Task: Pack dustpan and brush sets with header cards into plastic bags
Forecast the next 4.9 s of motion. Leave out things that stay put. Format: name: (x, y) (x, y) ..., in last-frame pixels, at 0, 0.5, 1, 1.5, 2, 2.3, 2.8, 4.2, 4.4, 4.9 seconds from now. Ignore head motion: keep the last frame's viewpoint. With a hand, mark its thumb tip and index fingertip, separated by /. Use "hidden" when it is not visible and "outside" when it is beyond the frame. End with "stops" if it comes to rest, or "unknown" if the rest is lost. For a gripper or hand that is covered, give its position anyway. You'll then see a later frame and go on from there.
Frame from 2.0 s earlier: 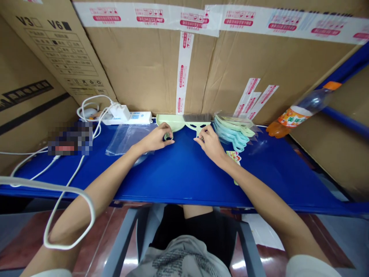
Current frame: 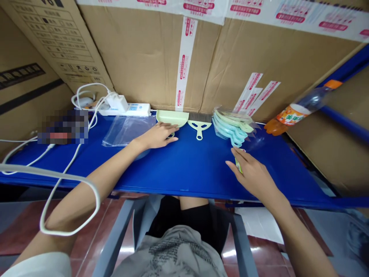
light green hand brush: (199, 125) (200, 123) (202, 125) (208, 126) stops
light green dustpan: (234, 122) (234, 122) (234, 122) (234, 122) (232, 119) (231, 120) (241, 107) (194, 131) (177, 118) (95, 64)
light green hand brush: (234, 119) (234, 119) (234, 119) (233, 118) (233, 117) (232, 117) (242, 103) (194, 130) (177, 116) (86, 52)
yellow header card: hidden hidden hidden hidden hidden hidden (233, 95) (174, 121) (158, 110) (80, 70)
clear plastic bag: (127, 132) (127, 132) (127, 132) (129, 136) (132, 140) (125, 136) (129, 134) stops
clear plastic bag: (236, 119) (236, 119) (236, 119) (236, 119) (234, 118) (233, 118) (241, 102) (196, 132) (201, 127) (162, 118)
right hand: (227, 162)/(229, 149) (197, 140)/(194, 134) (203, 139)/(196, 135) (223, 123)/(218, 119) (237, 121)/(244, 122) (237, 125)/(241, 127) (246, 115)/(245, 119) (212, 128)/(210, 140) (218, 123)/(211, 132) (176, 109)/(175, 116)

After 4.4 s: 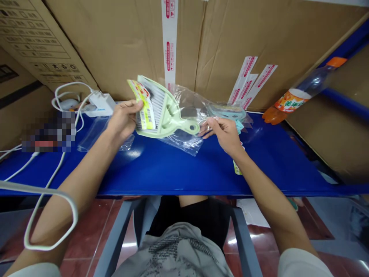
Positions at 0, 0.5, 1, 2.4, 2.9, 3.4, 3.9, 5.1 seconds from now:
light green dustpan: (163, 113) (61, 58) (102, 73) (158, 111) (177, 137) (175, 127) (173, 125) (173, 121)
light green hand brush: (163, 111) (47, 44) (88, 60) (156, 108) (178, 136) (175, 127) (173, 124) (174, 120)
yellow header card: (143, 105) (45, 65) (76, 71) (137, 102) (167, 124) (250, 124) (253, 159) (238, 150)
clear plastic bag: (183, 121) (144, 114) (115, 133) (108, 133) stops
left hand: (146, 101)/(145, 104) (78, 64)/(99, 78) (86, 75)/(92, 66) (144, 99)/(142, 104) (171, 125)/(159, 126) (164, 115)/(154, 121) (162, 114)/(152, 120) (160, 113)/(149, 119)
right hand: (207, 115)/(203, 126) (164, 104)/(164, 111) (122, 117)/(126, 119) (194, 61)/(189, 78) (175, 103)/(176, 98) (249, 117)/(250, 113) (244, 144)/(243, 138) (192, 127)/(199, 128)

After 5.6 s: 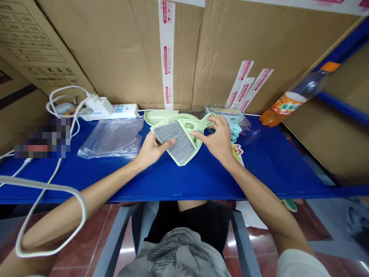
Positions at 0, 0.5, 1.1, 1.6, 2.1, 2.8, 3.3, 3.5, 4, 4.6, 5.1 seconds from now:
light green dustpan: (182, 138) (179, 139) (174, 141) (171, 145) (169, 146) (161, 121) (154, 117) (158, 117) stops
light green hand brush: (185, 136) (183, 137) (179, 139) (179, 144) (180, 145) (202, 116) (192, 125) (191, 120) stops
left hand: (179, 139)/(174, 128) (178, 139)/(171, 126) (172, 138)/(167, 127) (174, 141)/(170, 128) (176, 139)/(171, 130) (153, 118)/(151, 111) (162, 99)/(160, 98) (160, 123)/(157, 119) (161, 136)/(163, 129) stops
right hand: (190, 131)/(204, 120) (189, 133)/(206, 124) (193, 133)/(204, 130) (182, 161)/(187, 146) (186, 164)/(188, 151) (199, 132)/(206, 131) (196, 131)/(198, 125) (199, 128)/(197, 117) (188, 132)/(188, 122) (192, 126)/(193, 118) (232, 108)/(230, 110)

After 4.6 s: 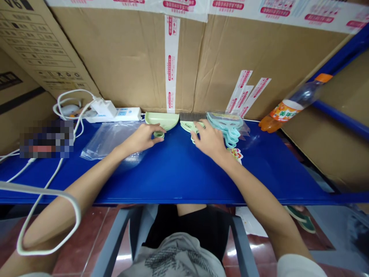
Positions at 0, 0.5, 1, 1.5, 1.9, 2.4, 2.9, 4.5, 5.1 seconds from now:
light blue dustpan: (225, 123) (225, 123) (225, 123) (225, 123) (225, 123) (222, 123) (222, 107) (161, 112) (107, 83)
light blue hand brush: (225, 120) (225, 120) (225, 120) (225, 120) (225, 120) (221, 120) (223, 104) (161, 112) (99, 77)
yellow header card: hidden hidden hidden hidden hidden hidden hidden (142, 110) (92, 87)
clear plastic bag: hidden hidden hidden hidden hidden (223, 120) (222, 102) (197, 116) (128, 136)
left hand: (164, 138)/(166, 134) (165, 140)/(166, 135) (167, 138)/(167, 133) (167, 137)/(168, 129) (166, 136)/(168, 130) (166, 136)/(167, 129) (166, 136)/(167, 130) (141, 106)/(140, 107) unknown
right hand: (193, 130)/(195, 122) (233, 114)/(231, 116) (230, 115)/(228, 117) (194, 144)/(189, 139) (203, 127)/(199, 121) (223, 129)/(228, 118) (234, 110)/(231, 112) (220, 108)/(215, 118) (155, 118)/(154, 122)

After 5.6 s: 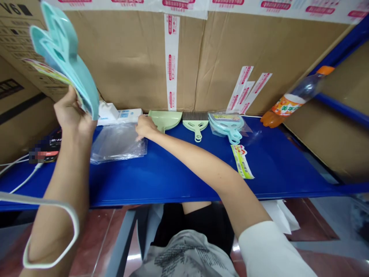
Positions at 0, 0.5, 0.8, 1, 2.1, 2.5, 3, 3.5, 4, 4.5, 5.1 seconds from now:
light blue dustpan: (74, 69) (91, 76) (112, 87) (143, 101) (176, 129) (176, 131) (174, 130) (172, 142) (149, 124) (146, 125) (142, 125)
light blue hand brush: (56, 57) (81, 69) (108, 85) (142, 100) (176, 128) (176, 129) (176, 129) (177, 142) (208, 104) (197, 116) (192, 121)
yellow header card: (51, 72) (71, 80) (94, 87) (125, 101) (247, 163) (242, 155) stops
clear plastic bag: (119, 141) (117, 141) (112, 142) stops
left hand: (71, 81)/(75, 90) (81, 84)/(86, 87) (99, 91)/(102, 90) (128, 102)/(130, 101) (163, 121)/(157, 124) (164, 123)/(159, 125) (164, 123)/(160, 125) (169, 127)/(163, 130) (143, 116)/(140, 120) (141, 111)/(139, 117) (139, 113)/(140, 118)
right hand: (133, 127)/(132, 129) (121, 157)/(121, 146) (130, 144)/(136, 145) (192, 98)/(184, 108) (238, 152)/(242, 151) (237, 136)/(238, 136) (182, 149)/(182, 135) (189, 152)/(184, 155) (202, 122)/(202, 120) (189, 123)/(189, 123) (160, 140)/(147, 133)

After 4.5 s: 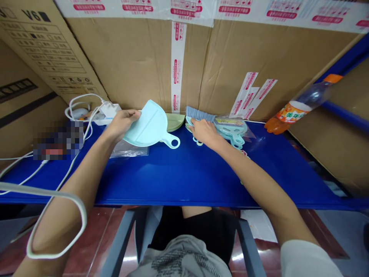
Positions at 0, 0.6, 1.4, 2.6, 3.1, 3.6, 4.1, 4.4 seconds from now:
light blue dustpan: (149, 126) (145, 126) (163, 120) (168, 121) stops
bagged blue dustpan and brush set: (231, 125) (231, 125) (231, 125) (231, 125) (231, 125) (232, 128) (230, 108) (195, 134)
left hand: (145, 113)/(143, 119) (143, 114)/(144, 119) (157, 124)/(158, 121) (166, 139)/(164, 137) (167, 139)/(167, 136) (172, 137)/(167, 131) (167, 124)/(169, 119) (165, 122)/(166, 124)
right hand: (191, 127)/(191, 126) (162, 142)/(149, 135) (161, 134)/(167, 129) (199, 143)/(199, 145) (223, 127)/(225, 126) (240, 134)/(244, 124) (241, 123)/(243, 110) (209, 140)/(206, 125)

